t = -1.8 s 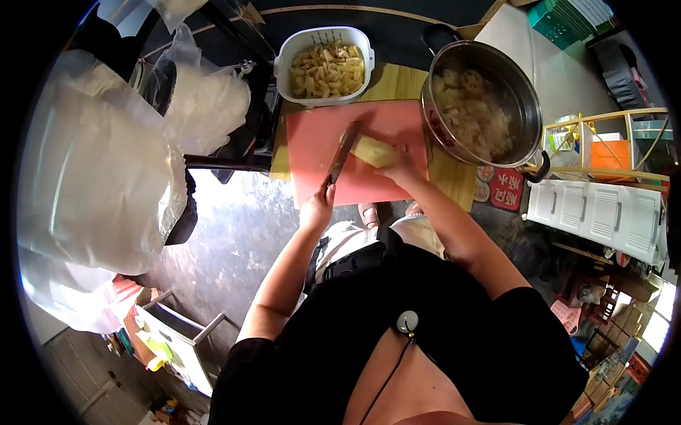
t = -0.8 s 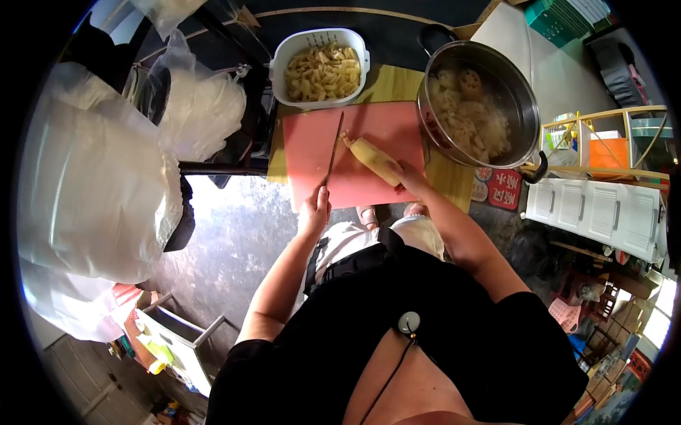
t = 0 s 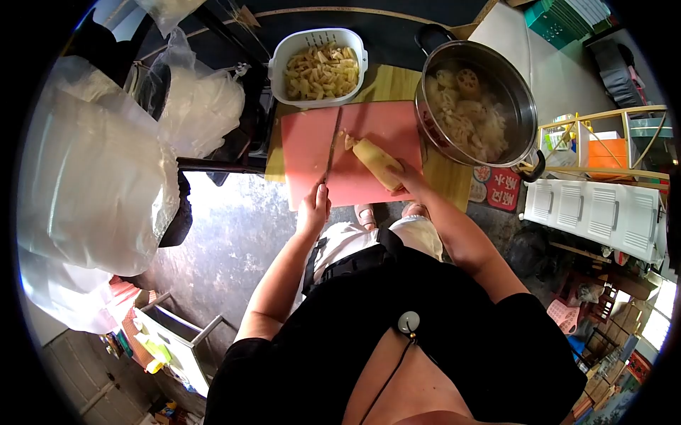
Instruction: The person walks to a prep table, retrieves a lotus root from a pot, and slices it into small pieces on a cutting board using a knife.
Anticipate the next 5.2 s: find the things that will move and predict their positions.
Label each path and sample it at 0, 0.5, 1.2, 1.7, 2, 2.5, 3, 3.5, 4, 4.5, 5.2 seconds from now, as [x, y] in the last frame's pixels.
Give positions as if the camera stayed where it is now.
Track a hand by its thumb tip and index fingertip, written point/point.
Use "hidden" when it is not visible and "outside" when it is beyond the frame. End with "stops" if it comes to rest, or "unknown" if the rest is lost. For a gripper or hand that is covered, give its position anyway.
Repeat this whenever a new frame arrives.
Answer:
cleaver with dark handle: [332, 149] [354, 156] [362, 158] [358, 153] [346, 156] [361, 158] [342, 150] [343, 157] [362, 157] [359, 153] [348, 152]
left hand: [324, 185]/[328, 177] [342, 189]/[337, 178] [348, 193]/[342, 183] [340, 185]/[341, 181] [336, 190]/[341, 188] [345, 191]/[342, 183] [331, 182]/[338, 185] [335, 184]/[339, 189] [346, 193]/[344, 184] [341, 189]/[345, 188] [334, 186]/[341, 189]
right hand: [386, 167]/[387, 163] [388, 163]/[383, 169] [388, 163]/[393, 159] [400, 154]/[393, 165] [389, 165]/[390, 159] [389, 162]/[384, 169] [393, 160]/[392, 161] [397, 159]/[390, 167] [386, 165]/[393, 160] [405, 156]/[396, 167] [400, 164]/[393, 168]

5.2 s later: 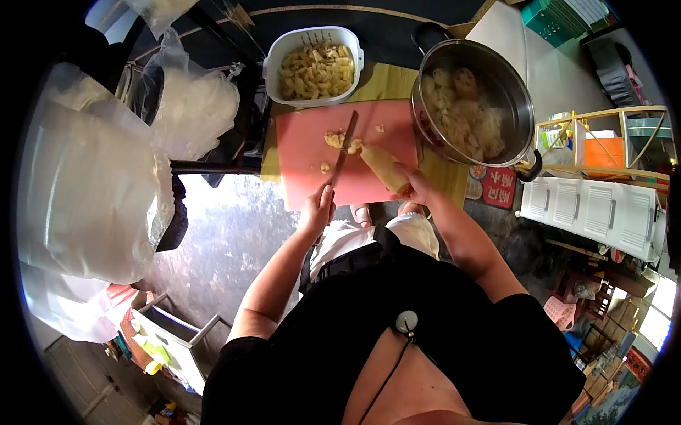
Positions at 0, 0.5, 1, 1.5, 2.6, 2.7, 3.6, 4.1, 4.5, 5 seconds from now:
cleaver with dark handle: [344, 152] [365, 157] [366, 163] [346, 152] [365, 163] [364, 165] [350, 154] [370, 167] [363, 161] [354, 154]
left hand: [330, 186]/[337, 190] [351, 190]/[346, 180] [347, 195]/[347, 187] [332, 187]/[338, 187] [344, 196]/[345, 194] [345, 194]/[343, 190] [337, 191]/[340, 184] [351, 199]/[347, 188] [342, 194]/[345, 188] [341, 189]/[344, 181]
right hand: [395, 164]/[389, 168] [393, 160]/[383, 169] [397, 163]/[391, 169] [404, 161]/[393, 170] [391, 180]/[400, 156] [391, 180]/[400, 156] [388, 170]/[386, 173] [392, 165]/[385, 169] [400, 160]/[390, 170] [401, 161]/[391, 178]

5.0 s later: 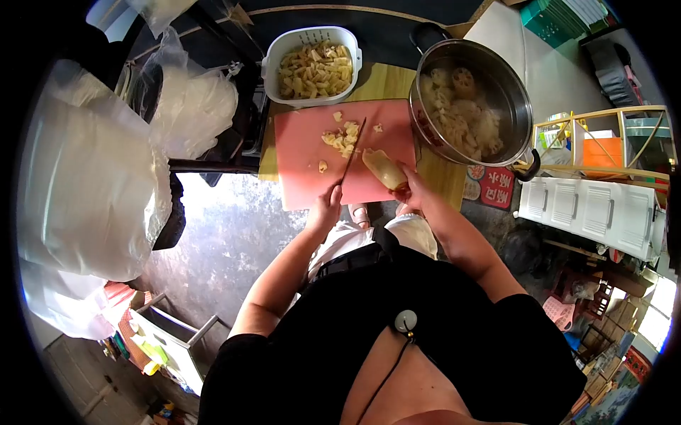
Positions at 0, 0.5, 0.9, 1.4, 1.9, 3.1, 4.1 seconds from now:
cleaver with dark handle: [352, 153] [368, 157] [350, 150] [352, 155] [373, 168] [363, 162] [368, 165]
left hand: [339, 188]/[342, 181] [351, 192]/[350, 181] [335, 189]/[341, 182] [340, 188]/[338, 178] [355, 198]/[349, 182] [343, 193]/[342, 184] [349, 193]/[351, 187]
right hand: [399, 160]/[390, 177] [377, 170]/[388, 153] [398, 160]/[388, 166] [399, 158]/[386, 165] [390, 168]/[385, 170] [386, 178]/[392, 162] [396, 165]/[393, 166]

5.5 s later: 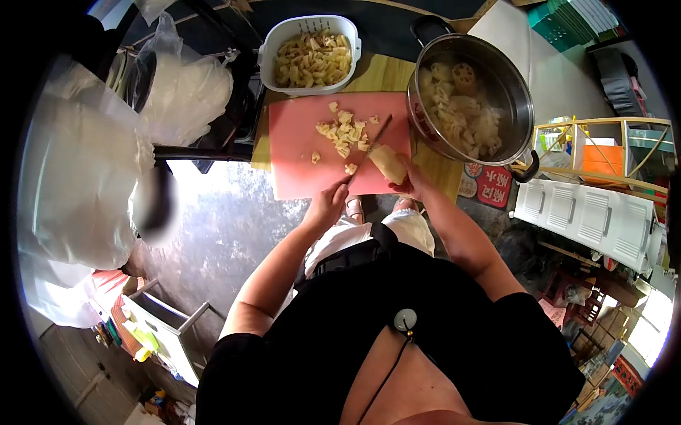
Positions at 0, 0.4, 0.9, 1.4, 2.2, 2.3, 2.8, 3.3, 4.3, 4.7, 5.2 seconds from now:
cleaver with dark handle: [369, 150] [366, 154] [376, 159] [369, 152] [375, 158] [373, 158] [372, 155] [360, 141] [382, 156] stops
left hand: [345, 185]/[350, 180] [352, 184]/[350, 176] [357, 193]/[356, 182] [344, 189]/[350, 182] [354, 187]/[355, 179] [353, 187]/[350, 174] [350, 188]/[352, 184] [343, 179]/[344, 169] [356, 188]/[357, 181] [357, 182]/[355, 177] [352, 189]/[356, 181]
right hand: [400, 154]/[389, 167] [395, 157]/[389, 163] [401, 159]/[390, 165] [397, 165]/[398, 160] [394, 169]/[396, 159] [392, 170]/[395, 161] [401, 158]/[396, 161] [401, 164]/[397, 169] [399, 160]/[393, 170] [393, 160]/[392, 166] [410, 161]/[393, 172]

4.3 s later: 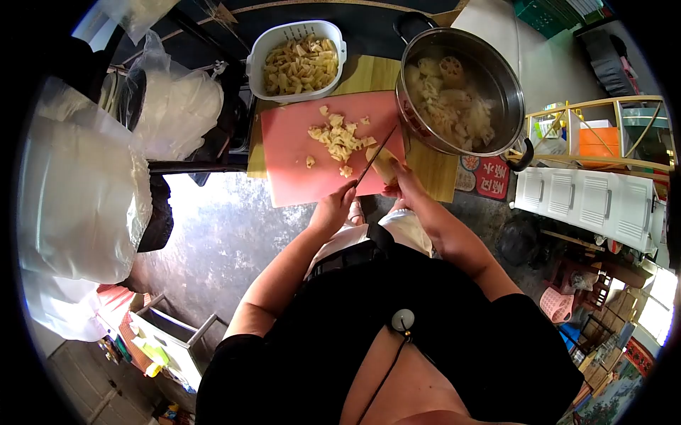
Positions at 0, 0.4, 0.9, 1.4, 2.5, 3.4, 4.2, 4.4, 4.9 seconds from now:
cleaver with dark handle: [375, 156] [371, 154] [371, 159] [347, 149] [280, 176] [307, 171] [441, 83] [436, 81] [286, 186]
peeled lotus root: [384, 165] [385, 164] [389, 169] [388, 169] [394, 142] stops
chopped lotus root pieces: [339, 138] [339, 138] [339, 138] [339, 138] [321, 137] [299, 133] [468, 62] [464, 82] hidden
left hand: [351, 190]/[352, 183] [352, 184]/[350, 179] [348, 191]/[351, 182] [334, 182]/[339, 187] [270, 198]/[283, 210] [300, 177]/[314, 191] [429, 95]/[430, 117] [408, 100]/[411, 122] [273, 210]/[290, 227]
right hand: [392, 159]/[388, 169] [387, 159]/[387, 165] [404, 159]/[388, 171] [396, 165]/[391, 168] [339, 136]/[330, 119] [295, 140]/[296, 122] [450, 60]/[460, 51] [460, 86]/[465, 79] [326, 132]/[322, 118]

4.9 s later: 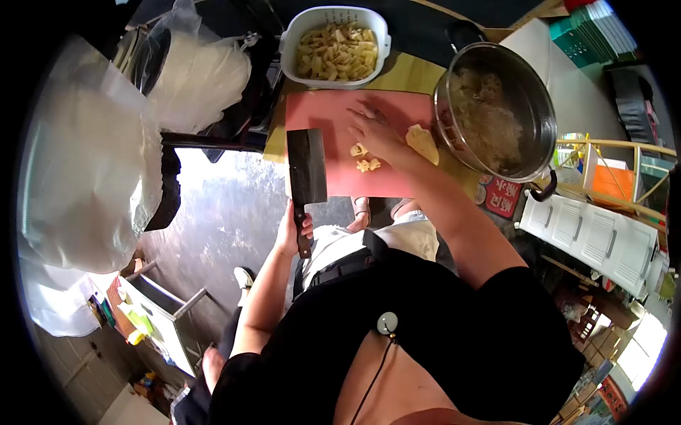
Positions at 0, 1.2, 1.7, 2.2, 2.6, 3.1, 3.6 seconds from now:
cleaver with dark handle: [306, 176] [369, 135] [343, 134] [334, 152] [334, 152] hidden hidden
left hand: [288, 199]/[304, 220] [354, 175]/[348, 170] [334, 169]/[333, 149] [288, 321]/[280, 317] [266, 328]/[267, 324] [192, 350]/[190, 346] [169, 388]/[168, 382]
right hand: [356, 127]/[354, 111] [496, 100]/[498, 90] [510, 115]/[505, 93] [465, 135]/[455, 109] [276, 223]/[269, 206] [199, 271]/[197, 262] [164, 341]/[164, 340]

